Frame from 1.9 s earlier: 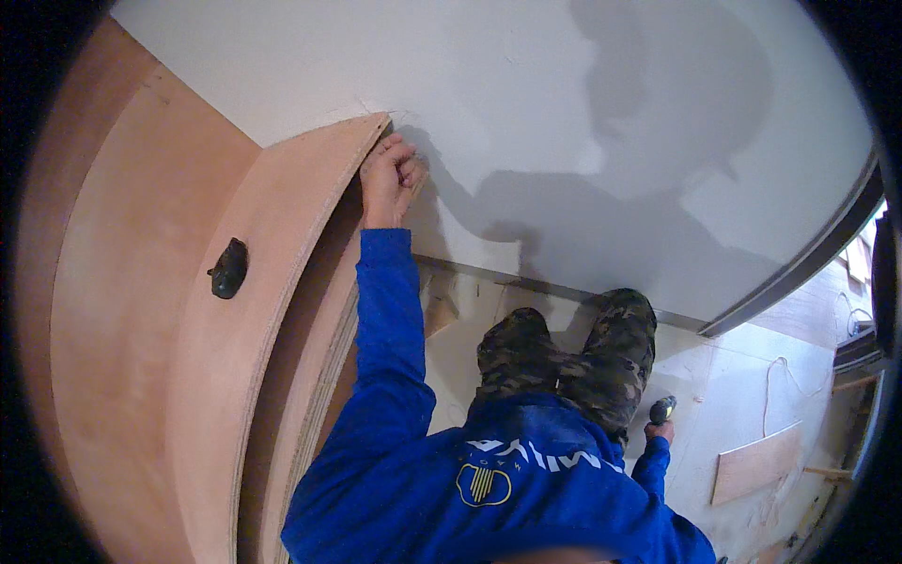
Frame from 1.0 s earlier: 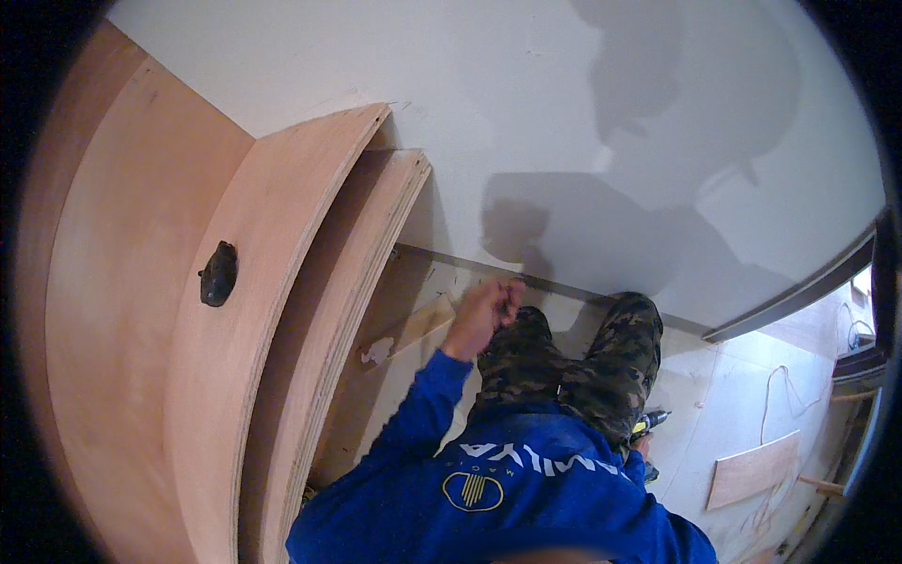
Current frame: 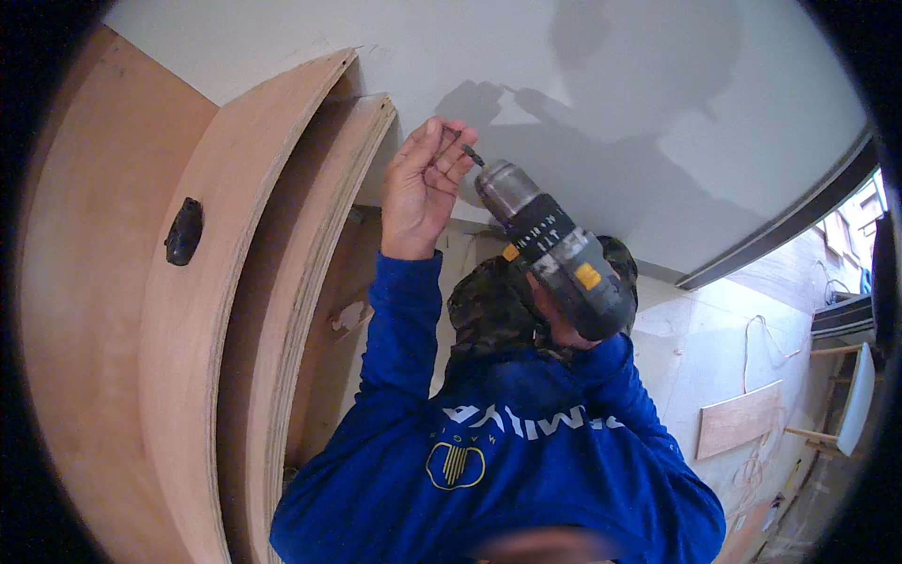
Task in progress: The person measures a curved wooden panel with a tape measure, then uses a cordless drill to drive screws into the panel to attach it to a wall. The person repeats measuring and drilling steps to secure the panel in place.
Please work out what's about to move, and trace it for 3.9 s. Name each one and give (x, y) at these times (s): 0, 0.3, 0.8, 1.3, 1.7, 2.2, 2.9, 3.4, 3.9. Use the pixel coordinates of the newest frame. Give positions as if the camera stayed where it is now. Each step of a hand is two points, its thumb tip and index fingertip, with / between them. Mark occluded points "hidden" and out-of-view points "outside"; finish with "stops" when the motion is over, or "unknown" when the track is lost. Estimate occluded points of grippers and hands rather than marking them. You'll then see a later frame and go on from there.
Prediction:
grey and yellow cordless drill: (558, 254) (543, 243) (656, 297) (634, 391) hidden hidden hidden hidden hidden
black tape measure with green blade: (183, 231) (183, 231) (183, 231) (183, 231) (192, 221) (444, 322) (604, 368) (735, 431) (718, 444)
left hand: (425, 127)/(441, 123) (423, 140)/(438, 137) (401, 220)/(413, 220) (149, 292)/(145, 274) (215, 228)/(184, 215) (454, 346)/(433, 277) (511, 331)/(509, 323) (476, 275)/(470, 262) (475, 262)/(470, 249)
right hand: (526, 285)/(541, 253) (513, 278)/(520, 248) (642, 320)/(658, 295) (619, 392)/(629, 385) (640, 361)/(649, 358) (511, 408)/(504, 274) (617, 399)/(611, 350) (729, 458)/(730, 429) (708, 474)/(710, 444)

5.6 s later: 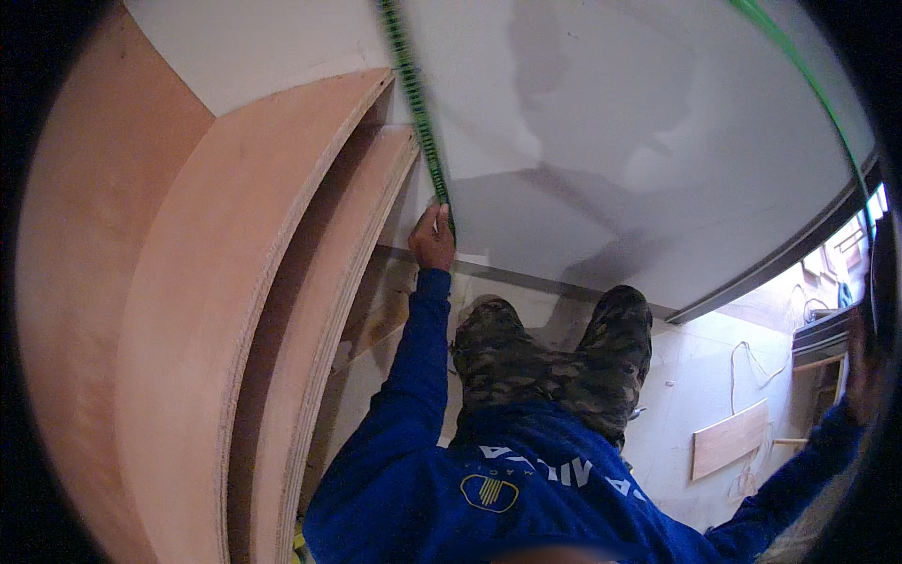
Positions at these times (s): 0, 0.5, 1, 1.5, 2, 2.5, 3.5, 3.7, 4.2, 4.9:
grey and yellow cordless drill: hidden (633, 413) (633, 413) (633, 413) (633, 413) (633, 413) (633, 413) (633, 413) (633, 413) (682, 399)
black tape measure with green blade: (877, 303) (773, 342) (772, 350) (766, 353) (758, 359) (724, 400) (664, 436) (667, 437) (639, 441) hidden
left hand: (443, 209)/(441, 207) (440, 201)/(437, 202) (434, 196)/(430, 196) (433, 198)/(430, 198) (433, 199)/(429, 198) (535, 253)/(543, 237) (641, 429)/(654, 423) (598, 371)/(612, 365) (493, 310)/(495, 309) (477, 209)/(487, 210)
right hand: (830, 310)/(850, 256) (764, 338)/(788, 290) (764, 351)/(789, 303) (757, 355)/(782, 307) (751, 361)/(777, 313) (732, 394)/(736, 375) (660, 431)/(679, 424) (664, 429)/(679, 441) (608, 433)/(627, 423) (655, 403)/(661, 399)

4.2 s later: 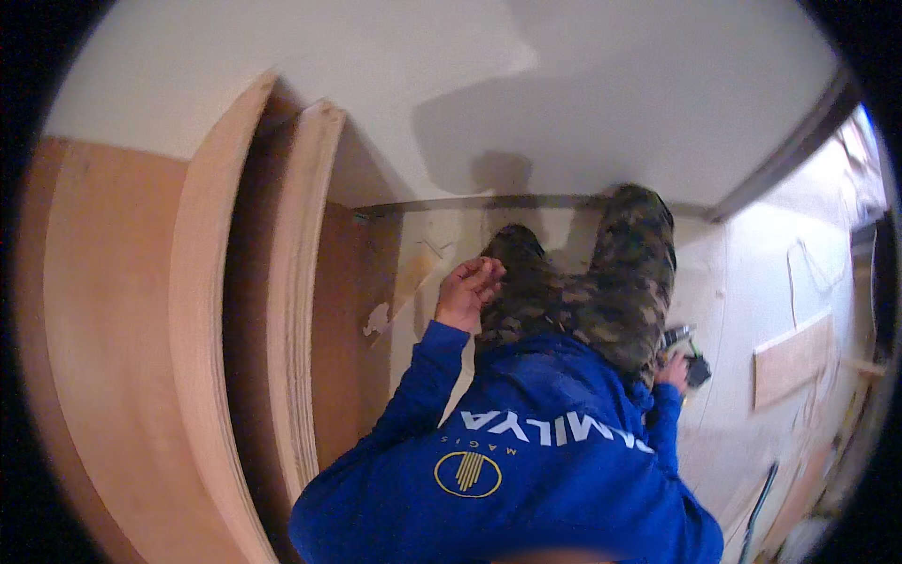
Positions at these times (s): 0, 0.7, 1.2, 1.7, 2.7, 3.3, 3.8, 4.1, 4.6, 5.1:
grey and yellow cordless drill: (672, 337) (722, 336) (582, 236) (544, 243) (528, 300) (526, 300) (517, 316) (517, 310) (401, 168) (384, 132)
small black screw: hidden (429, 173) hidden hidden hidden hidden hidden (417, 243) (306, 112) (297, 96)
left hand: (486, 263)/(490, 260) (410, 176)/(423, 171) (394, 262)/(404, 256) (406, 268)/(415, 264) (411, 264)/(423, 260) (416, 266)/(425, 264) (424, 254)/(430, 253) (423, 248)/(432, 248) (303, 118)/(322, 112) (298, 102)/(309, 94)
right hand: (662, 363)/(682, 350) (691, 342)/(699, 336) (561, 274)/(553, 252) (548, 284)/(537, 266) (525, 345)/(511, 317) (527, 347)/(513, 323) (513, 348)/(505, 316) (517, 338)/(510, 299) (399, 220)/(377, 192) (375, 178)/(360, 158)

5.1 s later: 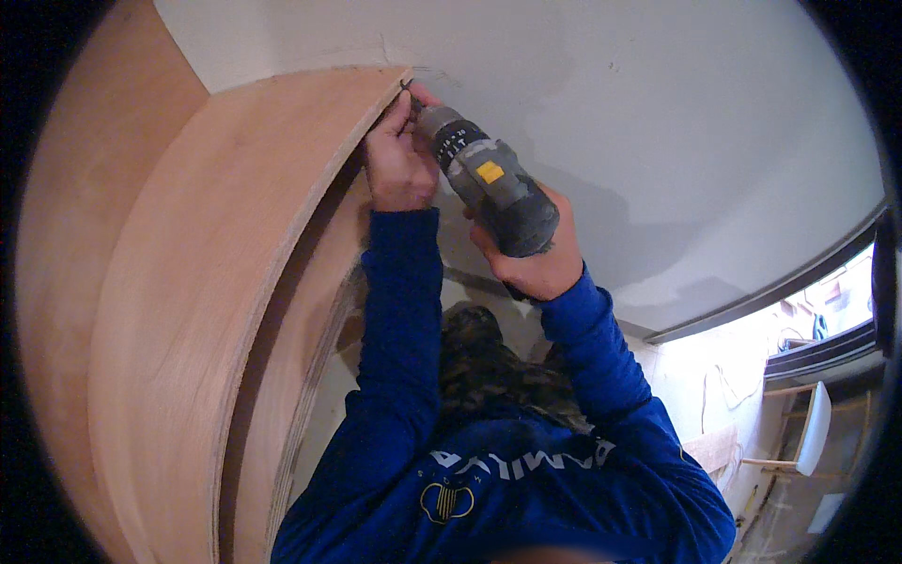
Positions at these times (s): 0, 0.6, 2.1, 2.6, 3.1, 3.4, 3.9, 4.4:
grey and yellow cordless drill: (489, 183) (474, 182) (446, 235) (445, 244) (450, 222) (448, 223) (439, 230) (470, 223)
small black screw: (403, 85) (405, 87) (411, 91) (399, 92) (427, 75) (434, 76) (434, 78) (441, 76)
left hand: (399, 92)/(417, 91) (389, 110)/(395, 105) (352, 127)/(375, 136) (335, 119)/(349, 137) (348, 108)/(369, 119) (310, 120)/(327, 139) (353, 101)/(333, 126) (332, 88)/(354, 111)
right hand: (479, 229)/(474, 200) (469, 241)/(470, 185) (448, 288)/(470, 197) (462, 274)/(469, 207) (451, 265)/(473, 189) (450, 271)/(472, 193) (449, 284)/(474, 205) (470, 270)/(491, 201)

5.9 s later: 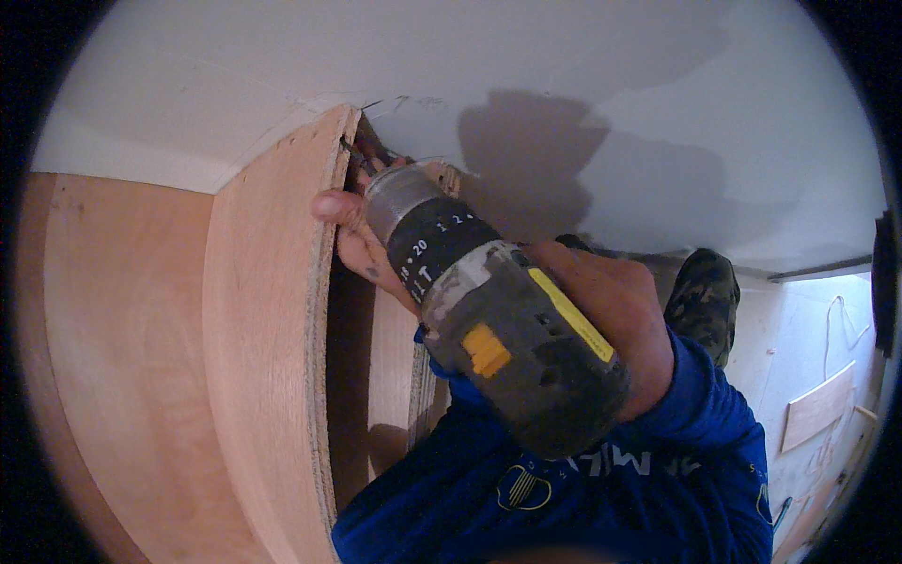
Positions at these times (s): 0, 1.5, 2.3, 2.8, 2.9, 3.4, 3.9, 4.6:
grey and yellow cordless drill: (496, 310) (492, 294) (444, 242) (409, 237) (371, 245) (406, 269) (776, 384) (700, 390)
small black screw: (345, 144) (345, 139) (338, 140) (337, 142) (337, 140) (333, 134) stops
left hand: (302, 212)/(323, 181) (274, 215)/(333, 160) (328, 184)/(334, 187) (329, 194)/(353, 183) (328, 198)/(358, 182) (321, 192)/(374, 160) (364, 173)/(349, 130) (310, 109)/(313, 75)
right hand: (498, 391)/(502, 272) (499, 343)/(507, 275) (502, 306)/(502, 238) (491, 303)/(502, 234) (486, 306)/(489, 230) (491, 301)/(457, 195) (754, 388)/(767, 364) (678, 403)/(695, 394)

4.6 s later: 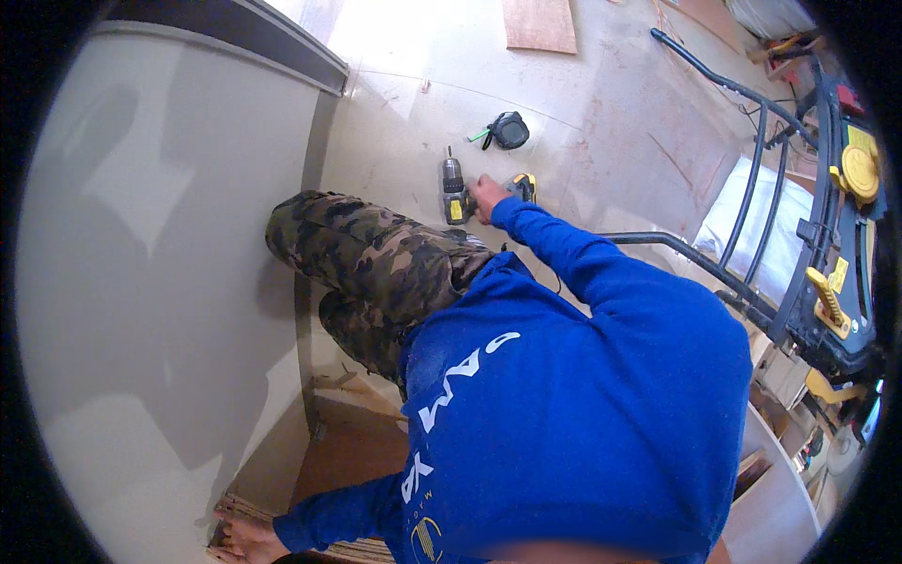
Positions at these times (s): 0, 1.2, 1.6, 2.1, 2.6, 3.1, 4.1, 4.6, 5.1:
grey and yellow cordless drill: (458, 196) hidden hidden hidden hidden (428, 245) stops
black tape measure with green blade: (509, 131) (430, 189) (426, 4) outside hidden outside outside outside (437, 157)
left hand: (217, 550)/(201, 540) (392, 341)/(372, 318) (367, 420)/(358, 411) (342, 349)/(325, 344) (288, 429)/(283, 425) (269, 413)/(274, 411) (275, 407)/(284, 408) (274, 408)/(282, 409) (286, 422)/(285, 410)
right hand: (480, 207)/(474, 184) (421, 297)/(364, 304) (412, 74)/(365, 99) outside/(148, 52) unknown

